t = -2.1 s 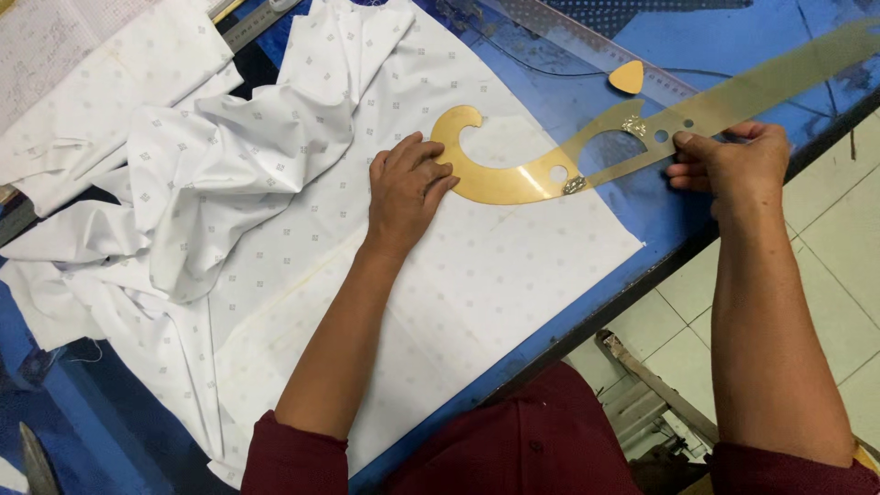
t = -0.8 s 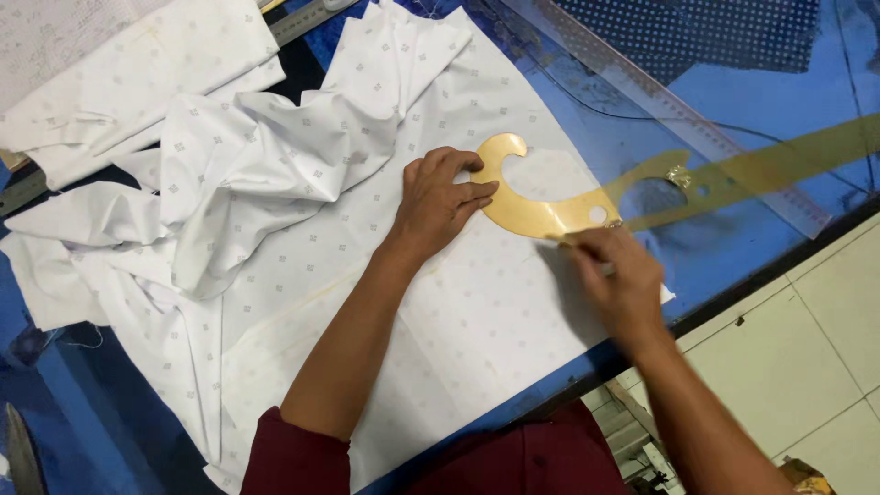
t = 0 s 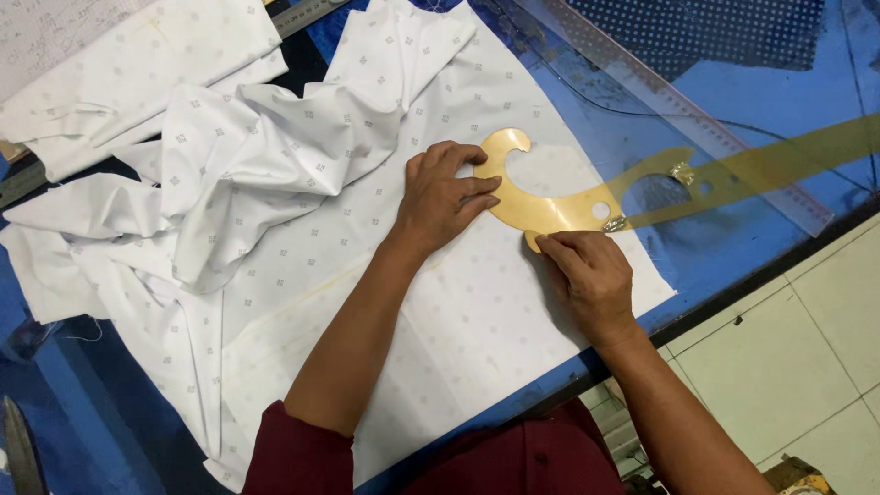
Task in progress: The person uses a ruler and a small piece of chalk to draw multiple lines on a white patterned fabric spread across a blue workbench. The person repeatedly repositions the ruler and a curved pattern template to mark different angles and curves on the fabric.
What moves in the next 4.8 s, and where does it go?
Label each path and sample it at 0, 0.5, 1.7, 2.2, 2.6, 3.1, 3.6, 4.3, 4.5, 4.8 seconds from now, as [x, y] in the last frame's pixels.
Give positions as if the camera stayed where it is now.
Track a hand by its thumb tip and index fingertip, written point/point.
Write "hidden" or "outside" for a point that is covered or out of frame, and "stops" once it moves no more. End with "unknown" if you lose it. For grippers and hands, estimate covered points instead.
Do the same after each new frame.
large yellow curved pattern template: [703, 186] [700, 185] [706, 184] [712, 188] [713, 191] [732, 184] [345, 260] [455, 282] [460, 265] [464, 255]
yellow tailor's chalk: [533, 241] [520, 238] [572, 240] [557, 339] [556, 369] [566, 389] [562, 365] [645, 347] [643, 354] [635, 358]
left hand: [494, 199]/[499, 183] [493, 198]/[498, 184] [492, 195]/[501, 185] [551, 227]/[547, 197] [565, 233]/[563, 191] [575, 221]/[583, 189] [549, 287]/[526, 281] [579, 304]/[566, 268] [576, 294]/[571, 260] [574, 288]/[574, 258]
right hand: [551, 244]/[539, 240] [533, 240]/[524, 241] [591, 241]/[581, 244] [560, 347]/[557, 334] [558, 380]/[552, 366] [572, 400]/[563, 387] [574, 377]/[564, 362] [655, 354]/[642, 344] [653, 359]/[638, 349] [647, 362]/[631, 357]

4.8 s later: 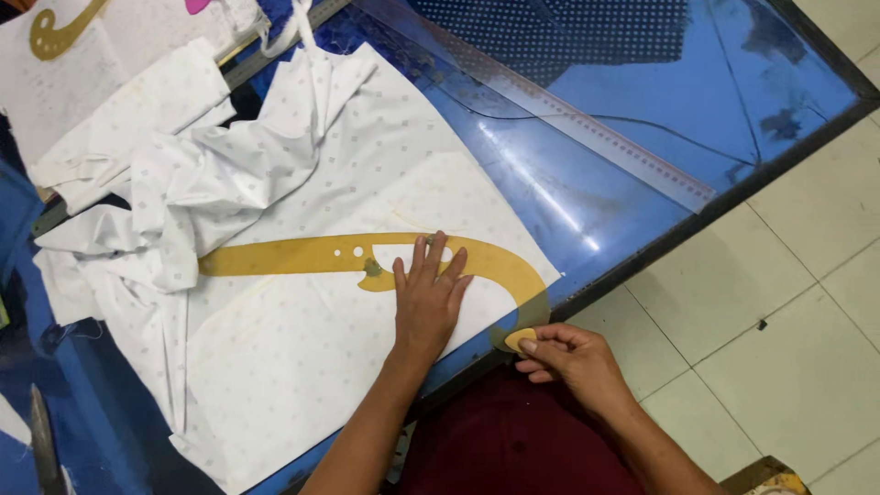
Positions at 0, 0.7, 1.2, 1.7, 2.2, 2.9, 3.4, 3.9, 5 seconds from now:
yellow tailor's chalk: [520, 340] [504, 328] [493, 334] [491, 336] [502, 326] [505, 315] [507, 313] [507, 312] [451, 219]
left hand: [468, 279]/[465, 252] [473, 284]/[462, 252] [479, 287]/[463, 252] [473, 283]/[465, 251] [469, 278]/[463, 251] [470, 279]/[461, 252] [472, 280]/[459, 249] [472, 274]/[458, 250] [510, 288]/[465, 248]
right hand: [525, 342]/[519, 339] [505, 339]/[511, 325] [491, 347]/[503, 335] [489, 346]/[505, 338] [500, 334]/[513, 327] [507, 322]/[515, 318] [505, 323]/[518, 296] [506, 323]/[525, 275] [453, 226]/[453, 213]

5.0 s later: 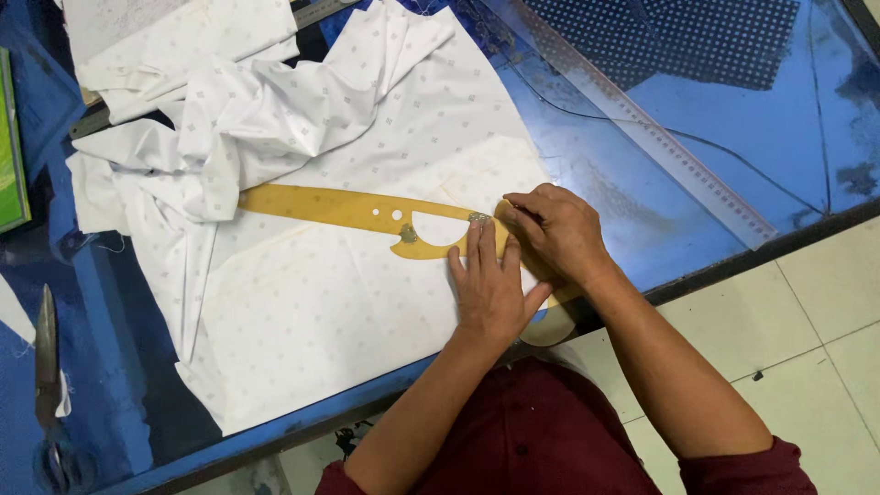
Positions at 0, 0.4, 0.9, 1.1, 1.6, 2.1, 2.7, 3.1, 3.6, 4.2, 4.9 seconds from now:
large yellow curved pattern template: [396, 214] [395, 216] [393, 217] [392, 229] [392, 234] [384, 238] [389, 251] [411, 271] [384, 275] [303, 316] [203, 239]
yellow tailor's chalk: [506, 205] [559, 235] [602, 308] [571, 352] [523, 371] [514, 383] [531, 409] [593, 402] [569, 318] [506, 142] [697, 153]
clear plastic ruler with red markings: [612, 104] [612, 104] [612, 104] [612, 104] [612, 104] [612, 104] [612, 104] [612, 104] [612, 104] [612, 104] [572, 58]
left hand: [549, 287]/[513, 237] [559, 285]/[511, 239] [556, 290]/[509, 243] [535, 313]/[503, 273] [416, 297]/[360, 264] [343, 276]/[292, 261] [370, 290]/[385, 242] [375, 302]/[388, 287] [260, 320]/[267, 306] [235, 338]/[237, 329] [274, 227]/[243, 197]
right hand: [508, 213]/[509, 200] [558, 244]/[559, 233] [598, 312]/[604, 306] [575, 355]/[571, 349] [528, 374]/[521, 372] [520, 384]/[512, 381] [537, 409]/[530, 410] [599, 397]/[599, 405] [571, 312]/[552, 307] [513, 155]/[508, 148] [700, 154]/[711, 149]

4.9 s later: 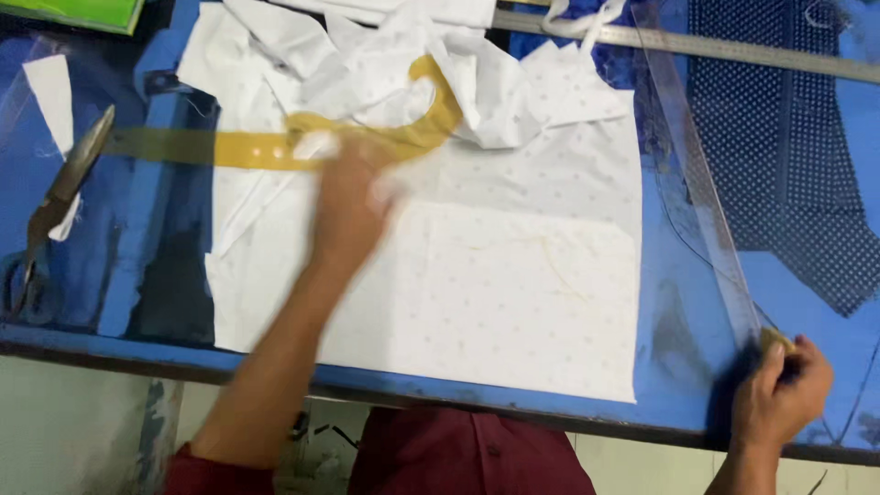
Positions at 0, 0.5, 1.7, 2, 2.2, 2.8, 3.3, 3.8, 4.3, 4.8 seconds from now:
yellow tailor's chalk: [777, 341] hidden [599, 305] [625, 208] [607, 201] [572, 206] [555, 215] [596, 201] [562, 236] [504, 230]
clear plastic ruler with red markings: [701, 193] hidden [271, 476] [507, 417] [538, 416] [543, 421] [542, 418] [536, 425] [481, 435] [473, 430]
left hand: [391, 192]/[385, 153] [571, 310]/[546, 250] [179, 460]/[204, 433] [526, 364]/[519, 377] [559, 360]/[534, 338] [560, 363]/[528, 342] [561, 361]/[528, 341] [553, 367]/[523, 345] [497, 380]/[467, 360] [491, 376]/[463, 356]

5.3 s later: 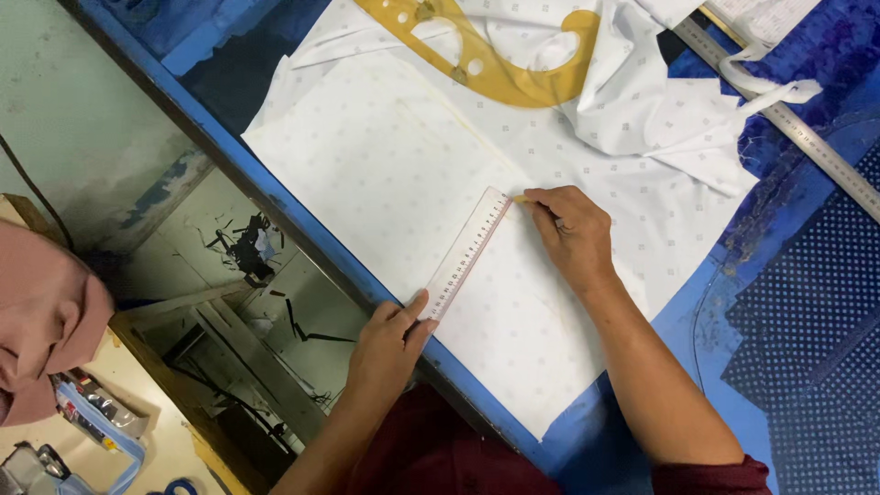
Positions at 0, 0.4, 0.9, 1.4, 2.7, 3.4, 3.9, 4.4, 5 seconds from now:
yellow tailor's chalk: [521, 199] [560, 208] [560, 291] [604, 222] [550, 202] [562, 194] [527, 188] [501, 159] [606, 238]
clear plastic ruler with red markings: [385, 363] [370, 343] [346, 187] [417, 177] [376, 137] [459, 152] [469, 159] [469, 160] [311, 109]
left hand: [432, 324]/[423, 293] [405, 304]/[399, 285] [304, 155]/[304, 161] [404, 171]/[385, 166] [404, 146]/[384, 145] [475, 165]/[452, 159] [486, 159]/[465, 157] [484, 162]/[465, 160] outside
right hand: [535, 205]/[525, 195] [569, 221]/[565, 204] [566, 301]/[563, 293] [608, 225]/[607, 217] [551, 205]/[551, 197] [561, 198]/[565, 195] [533, 199]/[534, 184] [510, 168]/[504, 155] [611, 240]/[619, 226]

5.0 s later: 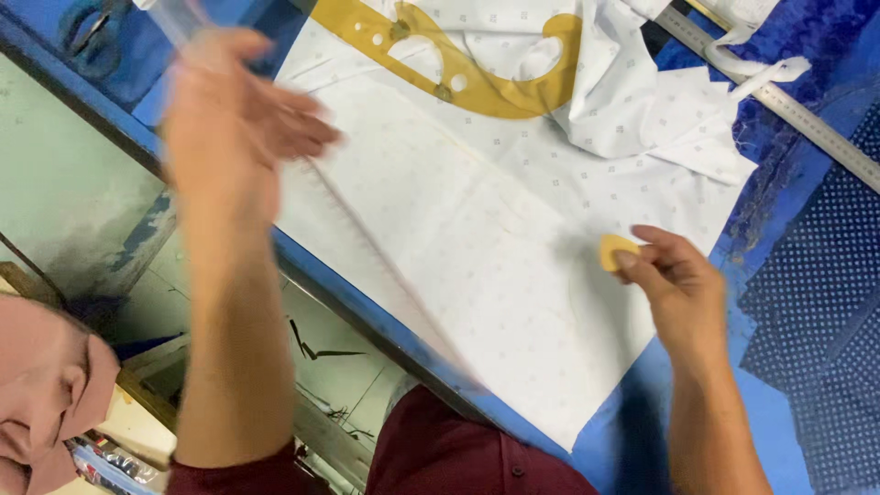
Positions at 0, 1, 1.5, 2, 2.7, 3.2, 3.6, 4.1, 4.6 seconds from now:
yellow tailor's chalk: [616, 252] [525, 215] [512, 231] [509, 189] [416, 337] [476, 365] [546, 398] [611, 456] [607, 340]
clear plastic ruler with red markings: [305, 172] [406, 329] [375, 292] [381, 309] [382, 312] [391, 316] [297, 211] [576, 388] [551, 391]
left hand: [244, 58]/[269, 53] [448, 290]/[448, 263] [416, 260]/[413, 236] [421, 276]/[421, 250] [421, 275]/[424, 248] [424, 281]/[423, 264] [296, 98]/[293, 140] [543, 262]/[535, 252] [560, 262]/[548, 241]
right hand: [622, 254]/[627, 238] [531, 218]/[537, 206] [522, 238]/[521, 225] [515, 193]/[521, 180] [425, 326]/[418, 315] [476, 372]/[475, 370] [555, 409]/[546, 397] [607, 463]/[606, 455] [603, 340]/[622, 338]

